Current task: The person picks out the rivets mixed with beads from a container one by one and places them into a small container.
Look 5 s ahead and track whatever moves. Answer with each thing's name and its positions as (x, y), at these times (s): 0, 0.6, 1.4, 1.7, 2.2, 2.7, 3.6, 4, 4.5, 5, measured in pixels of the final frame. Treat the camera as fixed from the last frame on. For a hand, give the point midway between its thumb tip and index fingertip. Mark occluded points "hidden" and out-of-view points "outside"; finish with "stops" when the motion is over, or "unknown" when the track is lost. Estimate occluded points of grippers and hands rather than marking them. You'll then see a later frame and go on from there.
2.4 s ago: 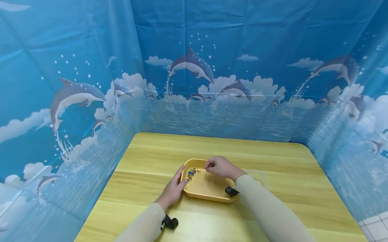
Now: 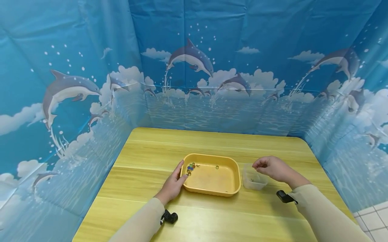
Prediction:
right hand: (261, 169) (261, 169) (259, 168) (242, 164) (210, 165) (205, 165) (205, 169) (204, 171) (207, 172) (208, 171)

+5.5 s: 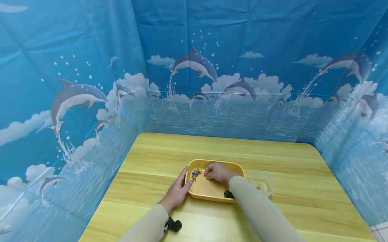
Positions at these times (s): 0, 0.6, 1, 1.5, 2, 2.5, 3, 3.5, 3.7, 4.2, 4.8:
small metal rivet: (205, 176) (206, 175) (209, 169) (239, 168) (258, 175) (260, 176) hidden hidden hidden hidden hidden
right hand: (212, 177) (212, 175) (216, 169) (244, 168) (265, 176) (267, 178) (265, 176) (246, 171) (239, 171) (221, 173) (212, 174)

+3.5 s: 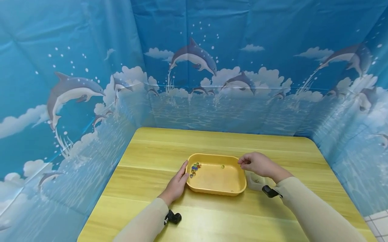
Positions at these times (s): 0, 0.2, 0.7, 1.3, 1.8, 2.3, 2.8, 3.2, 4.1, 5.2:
small metal rivet: hidden hidden hidden hidden hidden hidden hidden (191, 177) (191, 177) (205, 168)
right hand: (245, 166) (238, 165) (221, 167) (211, 169) (204, 170) (199, 173) (199, 178) (197, 179) (197, 179) (211, 169)

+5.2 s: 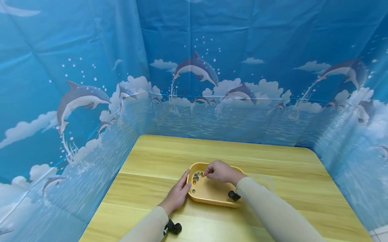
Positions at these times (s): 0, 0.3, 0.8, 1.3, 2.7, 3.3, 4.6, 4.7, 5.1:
small metal rivet: (206, 175) (215, 175) (233, 175) (254, 180) hidden hidden hidden hidden hidden
right hand: (212, 177) (221, 176) (239, 176) (261, 181) (267, 184) (245, 176) (206, 182) stops

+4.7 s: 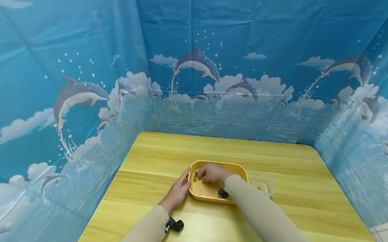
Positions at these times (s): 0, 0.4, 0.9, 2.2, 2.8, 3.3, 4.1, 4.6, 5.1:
small metal rivet: hidden hidden (198, 179) (200, 179) (202, 177) (213, 171) (258, 174) (264, 178) hidden
right hand: (206, 180) (205, 180) (204, 181) (207, 180) (208, 178) (220, 172) (264, 176) (270, 179) (261, 175)

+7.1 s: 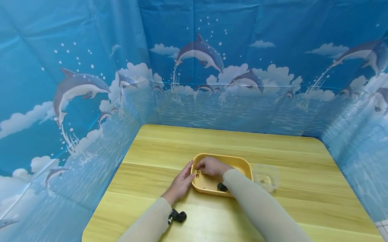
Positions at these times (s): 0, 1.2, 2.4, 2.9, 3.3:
right hand: (204, 170) (217, 174) (218, 175) (218, 174) (223, 170)

